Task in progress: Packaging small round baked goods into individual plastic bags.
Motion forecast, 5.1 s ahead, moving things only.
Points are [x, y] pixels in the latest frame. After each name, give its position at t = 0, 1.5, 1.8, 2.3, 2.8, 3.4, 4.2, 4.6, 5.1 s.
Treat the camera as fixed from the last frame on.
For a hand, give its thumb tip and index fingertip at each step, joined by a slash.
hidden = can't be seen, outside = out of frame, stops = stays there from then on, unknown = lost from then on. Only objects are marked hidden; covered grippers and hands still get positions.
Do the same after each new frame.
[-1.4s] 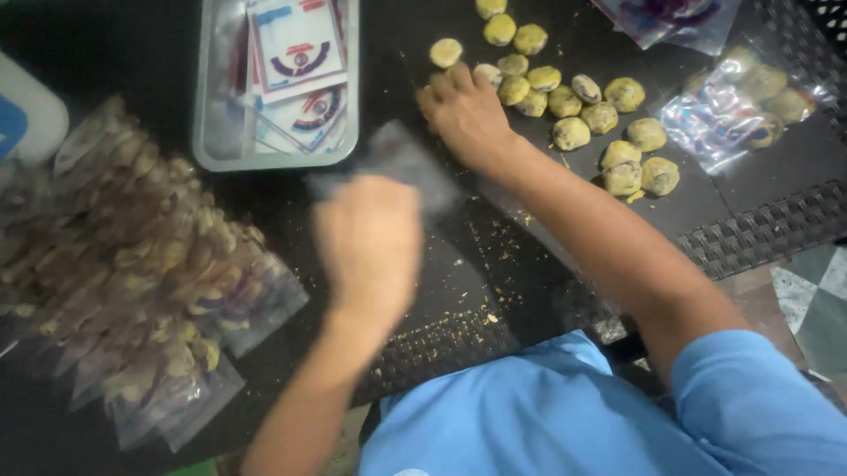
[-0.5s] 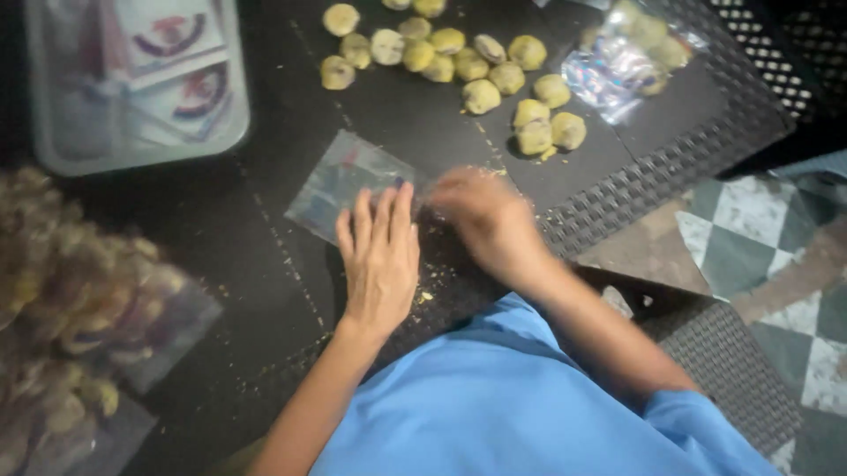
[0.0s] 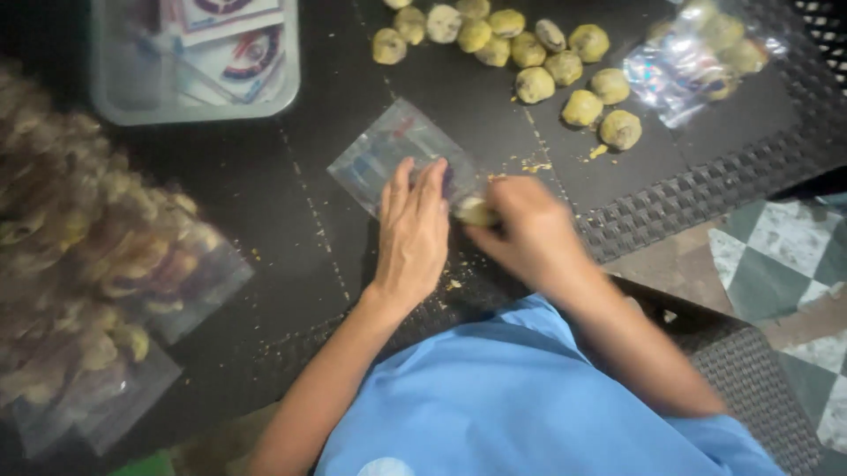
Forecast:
clear printed plastic bag: [404, 169] [385, 173] [380, 174] [358, 163] [396, 180] [383, 165] [355, 156] [368, 167] [365, 172]
round yellow pastry: hidden hidden hidden hidden hidden [350, 161] [307, 156] [322, 176] [325, 179]
round yellow pastry: [476, 212] hidden hidden hidden hidden [375, 148] [327, 135] [341, 155] [344, 159]
round yellow pastry: [581, 108] [449, 226] [448, 205] [421, 179] [453, 198] [410, 146] [356, 115] [367, 131] [371, 137]
round yellow pastry: [389, 46] [389, 46] [389, 46] [389, 46] [389, 46] [389, 46] [385, 66] [434, 135] [434, 135]
round yellow pastry: [410, 25] [410, 25] [410, 25] [410, 25] [410, 25] [410, 25] [448, 60] [471, 81] hidden
round yellow pastry: outside outside outside outside hidden hidden [386, 16] [442, 106] [466, 126]
left hand: [437, 202]/[443, 164] [439, 208]/[438, 178] [426, 209]/[430, 174] [419, 208]/[416, 172] [426, 228]/[429, 180] [365, 207]/[370, 187] [364, 205]/[370, 164] [402, 207]/[392, 175] [395, 206]/[391, 172]
right hand: [480, 222]/[493, 198] [455, 237]/[455, 211] [455, 216]/[456, 186] [437, 193]/[438, 187] [461, 229]/[458, 205] [440, 196]/[426, 172] [384, 48]/[376, 11] [446, 121]/[458, 117] [444, 197]/[443, 195]

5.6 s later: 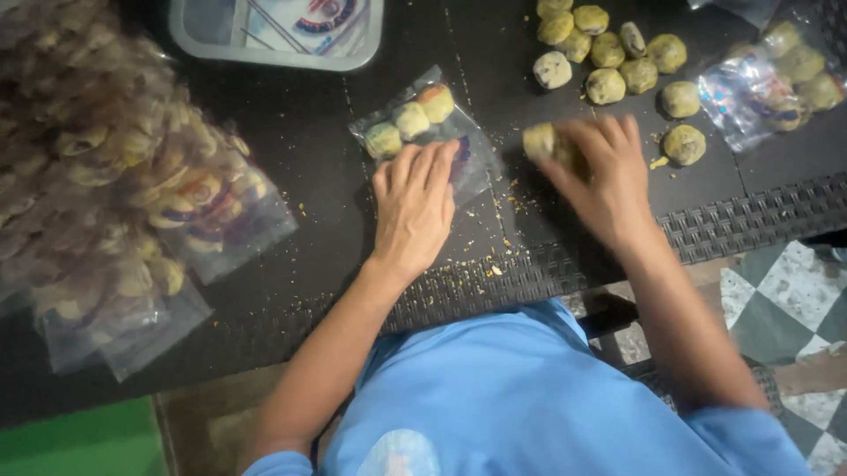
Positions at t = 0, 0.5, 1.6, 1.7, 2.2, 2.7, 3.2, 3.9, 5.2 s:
clear printed plastic bag: [426, 140] [429, 141] [403, 128] [402, 129] [401, 126] [294, 94] outside outside hidden
round yellow pastry: [383, 140] [381, 141] [365, 112] [364, 110] [360, 119] hidden hidden hidden hidden
round yellow pastry: [410, 120] [409, 119] [396, 100] [396, 98] [392, 111] hidden hidden hidden hidden
round yellow pastry: [540, 141] [463, 189] [406, 135] [405, 132] hidden hidden hidden hidden hidden
round yellow pastry: [566, 152] [488, 198] [439, 130] [436, 128] hidden hidden hidden hidden hidden
left hand: [444, 183]/[455, 141] [456, 186]/[465, 149] [397, 172]/[401, 161] [396, 170]/[398, 159] [379, 151]/[380, 153] outside outside outside/[43, 10] outside
right hand: [533, 168]/[548, 134] [479, 223]/[495, 174] [457, 163]/[453, 160] [461, 166]/[449, 155] [396, 181]/[393, 164] [304, 32]/[287, 51] outside [70, 35]/[75, 29] [585, 222]/[577, 207]

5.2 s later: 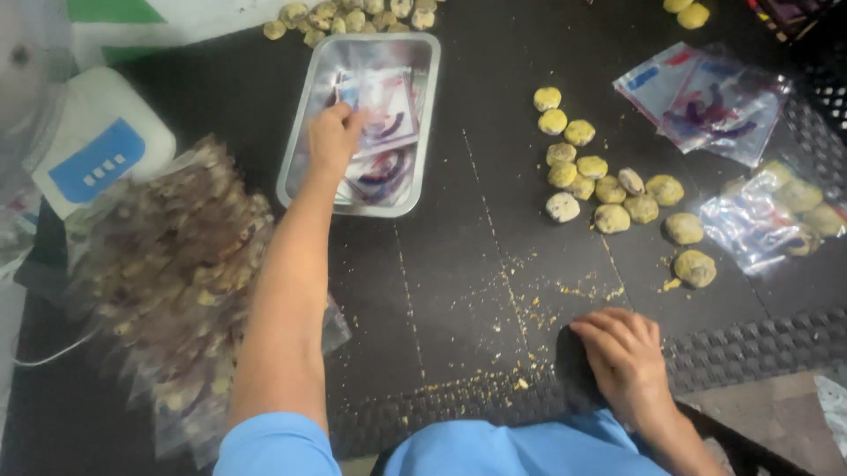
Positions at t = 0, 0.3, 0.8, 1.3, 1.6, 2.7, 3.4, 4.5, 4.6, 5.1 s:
clear printed plastic bag: [376, 111] [371, 118] [401, 164] [477, 256] [469, 253] [462, 260] [459, 267] [442, 266] [441, 266] [450, 272]
round yellow pastry: [547, 98] [547, 98] [547, 98] [528, 178] [513, 189] [425, 257] stops
round yellow pastry: [552, 122] [552, 122] hidden hidden hidden [511, 292] hidden hidden hidden hidden
round yellow pastry: [561, 155] [561, 155] [561, 155] [561, 155] [561, 155] [561, 155] [516, 220] [486, 292] [487, 291] hidden
round pale speckled pastry: [562, 206] [562, 206] [562, 206] [562, 206] [562, 206] [562, 206] hidden [537, 240] [538, 236] [494, 310]
left hand: [361, 115]/[350, 132] [407, 147]/[396, 162] [419, 200]/[419, 210] [478, 311]/[483, 284] [473, 296]/[471, 266] [474, 309]/[480, 273] [484, 313]/[487, 279] [490, 313]/[484, 277] [489, 312]/[483, 276] [480, 296]/[491, 277]
right hand: [586, 339]/[577, 325] [524, 263]/[522, 242] [492, 150]/[498, 128] [527, 186]/[524, 161] [519, 200]/[513, 179] [505, 310]/[515, 288] [510, 243]/[506, 213] [542, 264]/[531, 234] [532, 257]/[527, 236] [507, 304]/[522, 316]

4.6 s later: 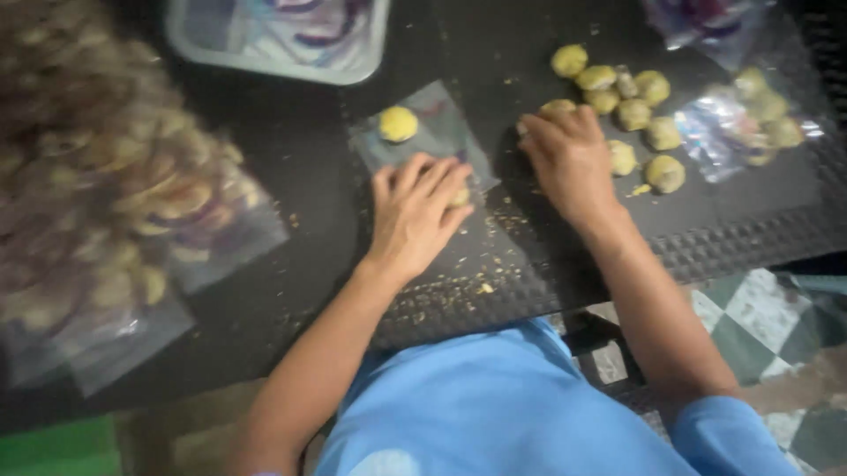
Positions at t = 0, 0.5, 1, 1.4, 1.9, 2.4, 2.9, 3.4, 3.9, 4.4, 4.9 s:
clear printed plastic bag: [423, 149] [426, 157] [408, 153] [396, 151] [437, 167] [436, 161] [436, 149] [407, 153] [441, 159] [447, 148] [448, 154]
round yellow pastry: hidden hidden hidden hidden hidden [400, 164] [404, 117] [373, 132] [397, 160] [410, 153] [408, 152]
round yellow pastry: [458, 196] hidden hidden hidden hidden [430, 170] [438, 120] [402, 119] [419, 134] [432, 135] [434, 134]
round pale speckled pastry: [527, 128] [468, 210] [450, 196] [442, 178] [452, 175] [463, 172] [467, 125] [434, 114] [443, 117] [458, 117] [460, 118]
round yellow pastry: [586, 141] [586, 141] [586, 141] [586, 141] [586, 141] [586, 141] [586, 141] [586, 141] [586, 141] [586, 141] [573, 181]
round yellow pastry: [619, 157] [619, 157] [619, 157] [619, 157] [619, 157] [619, 157] [619, 157] [619, 157] [619, 157] [619, 157] [583, 175]
left hand: [470, 211]/[467, 168] [464, 191]/[479, 168] [444, 183]/[461, 161] [435, 191]/[451, 160] [452, 212]/[463, 176] [398, 191]/[401, 185] [390, 173]/[396, 139] [396, 198]/[403, 156] [469, 187]/[471, 159] [480, 187]/[487, 153] [465, 188]/[481, 149]
right hand: [520, 153]/[519, 126] [493, 201]/[509, 215] [454, 216]/[474, 198] [447, 177]/[458, 173] [462, 239]/[476, 234] [462, 211]/[461, 200] [462, 200]/[456, 139] [469, 184]/[452, 130] [558, 130]/[559, 111] [498, 219]/[502, 187] [555, 195]/[579, 163]

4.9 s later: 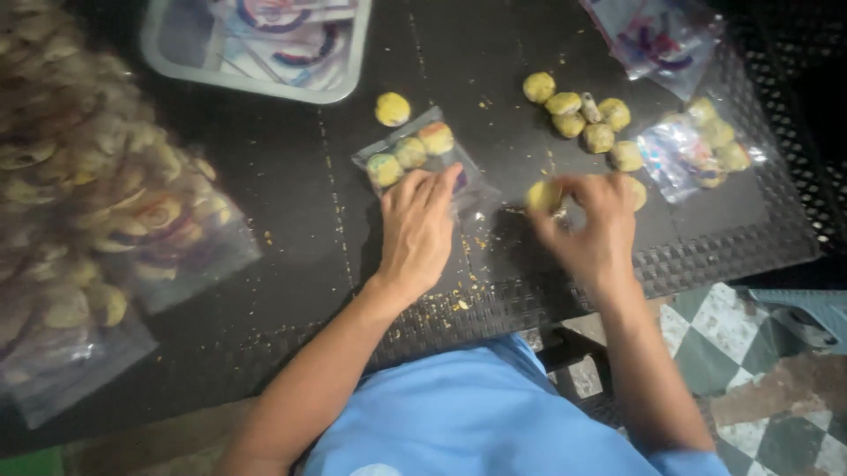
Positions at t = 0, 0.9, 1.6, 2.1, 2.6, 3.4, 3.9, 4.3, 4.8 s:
clear printed plastic bag: [423, 172] [416, 174] [398, 178] [394, 181] [411, 179] [422, 168] [418, 158] [416, 160] [399, 170]
round yellow pastry: [384, 169] [374, 174] [359, 178] [357, 173] [377, 149] [389, 146] [387, 143] [381, 144] [361, 155]
round yellow pastry: [410, 152] [401, 158] [386, 161] [387, 160] [408, 147] [421, 145] [411, 144] [402, 144] [391, 143]
round pale speckled pastry: [435, 138] [426, 141] [413, 145] [417, 150] [440, 147] hidden hidden hidden [421, 138]
round yellow pastry: hidden hidden hidden hidden [374, 195] hidden hidden hidden [373, 177]
round yellow pastry: [544, 198] hidden hidden hidden [405, 179] hidden hidden hidden [400, 167]
round yellow pastry: [551, 195] [490, 225] [453, 212] [445, 203] [439, 177] hidden hidden hidden [433, 162]
left hand: [441, 206]/[456, 167] [450, 208]/[467, 169] [433, 211]/[451, 188] [437, 200]/[448, 180] [385, 225]/[378, 176] [370, 185]/[370, 191] [370, 195]/[373, 192] [378, 206]/[380, 197] [380, 200]/[385, 197]
right hand: [528, 213]/[549, 182] [488, 235]/[511, 209] [456, 228]/[466, 197] [460, 219]/[466, 218] [447, 222]/[456, 213] [410, 186]/[402, 167] [387, 193]/[371, 168] [404, 198]/[388, 167] [409, 235]/[404, 197]

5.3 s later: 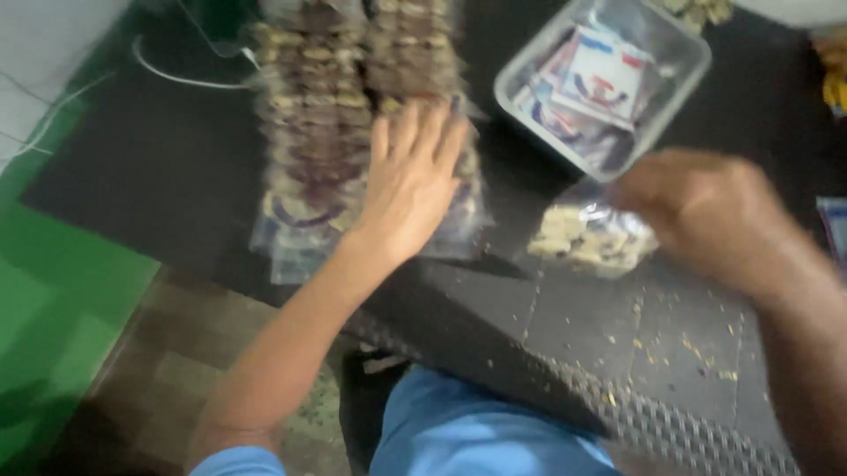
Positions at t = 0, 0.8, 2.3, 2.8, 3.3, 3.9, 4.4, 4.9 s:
clear printed plastic bag: [593, 230] [433, 102] hidden hidden hidden hidden hidden hidden
clear printed plastic bag: hidden hidden [776, 299] [731, 325] [673, 333] [632, 182] [622, 301] [636, 264]
round yellow pastry: [634, 201] [634, 201] [634, 201] [634, 201] [634, 201] [634, 201] [655, 243] [658, 327]
left hand: [462, 179]/[471, 133] [524, 79]/[521, 80] [721, 317]/[726, 272] unknown
right hand: [630, 196]/[617, 195] [506, 223]/[511, 193] [815, 317]/[804, 338] [709, 329]/[685, 341] [713, 344]/[705, 363] [651, 246]/[651, 240] [663, 257]/[665, 239] [673, 330]/[688, 315]

